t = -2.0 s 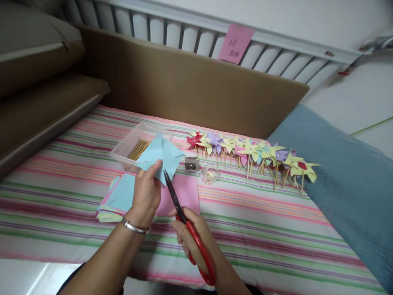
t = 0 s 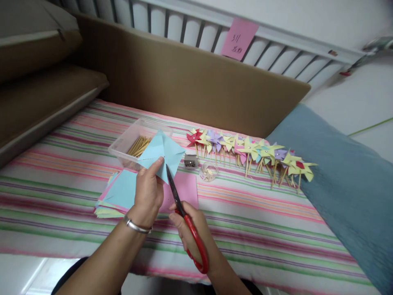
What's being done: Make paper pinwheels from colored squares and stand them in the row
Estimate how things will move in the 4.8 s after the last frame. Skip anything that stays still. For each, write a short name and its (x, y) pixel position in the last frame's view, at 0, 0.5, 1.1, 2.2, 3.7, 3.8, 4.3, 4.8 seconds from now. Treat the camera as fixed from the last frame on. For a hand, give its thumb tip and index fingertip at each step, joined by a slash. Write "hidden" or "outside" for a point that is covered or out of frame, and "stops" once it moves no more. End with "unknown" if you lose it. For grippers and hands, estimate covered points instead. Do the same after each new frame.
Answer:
light blue pinwheel paper: (163, 156) (157, 152) (173, 161) (213, 170) (179, 171) (179, 171) (186, 170) (180, 172)
red-handled scissors: (183, 212) (182, 217) (265, 213) (260, 204) stops
left hand: (163, 157)/(161, 156) (158, 155)/(156, 151) (173, 162)/(170, 151) (187, 171)/(189, 168) (173, 168)/(176, 160) (173, 168)/(176, 160) (182, 167)/(185, 164) (183, 172)/(178, 169)
right hand: (169, 212)/(169, 213) (174, 222)/(172, 216) (260, 216)/(263, 205) (225, 176)/(225, 175) (188, 192)/(179, 183) (185, 192)/(179, 184) (192, 188)/(184, 185) (181, 193)/(173, 188)

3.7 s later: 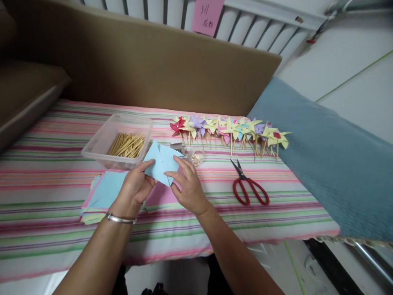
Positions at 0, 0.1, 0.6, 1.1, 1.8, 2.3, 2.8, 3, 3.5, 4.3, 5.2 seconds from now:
light blue pinwheel paper: (163, 162) (163, 163) (168, 159) (163, 163) (171, 165) (172, 166) (171, 168) (173, 172) (178, 173) (168, 169) (175, 174)
left hand: (156, 160)/(158, 152) (156, 160)/(158, 152) (163, 158)/(166, 154) (166, 163)/(161, 160) (174, 168)/(171, 170) (176, 169)/(171, 171) (176, 171)/(171, 167) (177, 173)/(173, 167) (180, 175)/(177, 172) (168, 167)/(163, 170) (177, 173)/(175, 173)
right hand: (175, 180)/(165, 174) (172, 182)/(164, 175) (178, 176)/(169, 174) (167, 183)/(159, 180) (174, 176)/(172, 177) (174, 173)/(175, 177) (177, 171)/(178, 172) (183, 169)/(186, 159) (181, 174)/(182, 166) (184, 169)/(185, 161) (180, 172)/(180, 177)

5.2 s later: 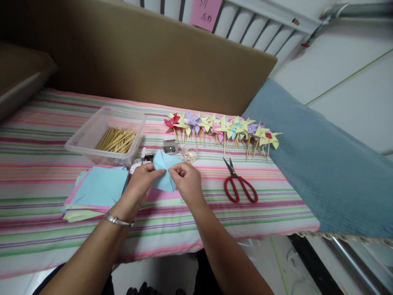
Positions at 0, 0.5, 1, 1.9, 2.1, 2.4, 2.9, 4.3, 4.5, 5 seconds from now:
light blue pinwheel paper: (166, 170) (165, 172) (163, 165) (168, 168) (168, 168) (168, 168) (160, 166) (164, 165) stops
left hand: (168, 170)/(166, 170) (167, 170)/(164, 169) (163, 164)/(160, 163) (170, 168)/(168, 165) (171, 170)/(168, 165) (171, 170)/(169, 165) (163, 164)/(160, 163) (166, 168)/(163, 168) (167, 169)/(163, 171) (168, 171)/(164, 172)
right hand: (171, 169)/(171, 174) (169, 171)/(170, 175) (175, 167)/(176, 164) (170, 167)/(172, 169) (170, 167)/(173, 170) (170, 167)/(173, 171) (167, 169)/(167, 167) (167, 171)/(167, 175) stops

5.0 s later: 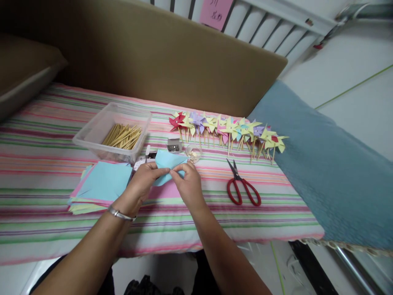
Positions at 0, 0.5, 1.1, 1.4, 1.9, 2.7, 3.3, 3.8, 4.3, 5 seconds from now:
light blue pinwheel paper: (170, 166) (175, 179) (176, 177) (180, 170) (175, 169) (158, 162) (164, 168) (167, 169) (168, 169) (173, 175)
left hand: (172, 169)/(168, 170) (174, 181)/(171, 182) (175, 173)/(172, 169) (180, 172)/(178, 169) (177, 169)/(175, 167) (161, 161)/(154, 163) (167, 168)/(159, 172) (170, 169)/(164, 172) unknown
right hand: (172, 170)/(174, 172) (177, 180)/(174, 163) (178, 178)/(179, 156) (181, 169)/(184, 154) (178, 169)/(181, 156) (175, 176)/(166, 169) (168, 174)/(169, 174) (171, 170)/(173, 174) (172, 170)/(175, 174) (178, 181)/(170, 163)

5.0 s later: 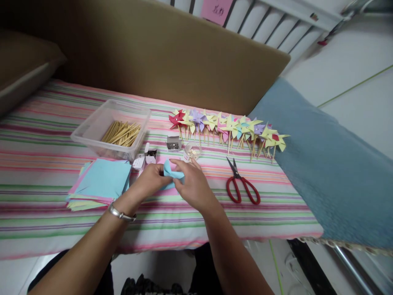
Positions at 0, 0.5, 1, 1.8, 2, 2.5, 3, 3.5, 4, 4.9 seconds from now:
light blue pinwheel paper: (171, 173) (176, 179) (175, 168) (161, 162) (159, 161) (158, 160) (157, 161) (164, 164) stops
left hand: (172, 180)/(174, 180) (175, 182)/(179, 179) (175, 167)/(167, 153) (163, 160)/(160, 160) (161, 159)/(156, 160) (159, 159)/(153, 160) (161, 160)/(156, 161) (169, 165)/(167, 164) (171, 166)/(167, 167) (169, 165)/(165, 167)
right hand: (177, 179)/(168, 160) (181, 182)/(171, 168) (179, 169)/(180, 150) (170, 170)/(173, 152) (172, 171)/(169, 154) (170, 172)/(162, 163) (168, 173)/(163, 171) (171, 168)/(169, 170) (173, 167)/(172, 169) (177, 162)/(177, 161)

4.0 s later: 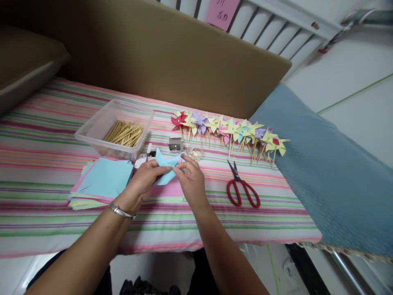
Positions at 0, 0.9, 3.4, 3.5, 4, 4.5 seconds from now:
light blue pinwheel paper: (168, 166) (169, 166) (122, 141) (120, 140) (115, 137) (136, 143)
left hand: (174, 167)/(170, 168) (172, 166)/(167, 168) (124, 140)/(123, 145) (122, 139)/(119, 145) (119, 138)/(114, 141) (138, 144)/(132, 148)
right hand: (175, 169)/(175, 170) (180, 163)/(180, 162) (174, 144)/(176, 145) (176, 143)/(177, 146) (175, 151)/(174, 155) (172, 179)/(170, 182)

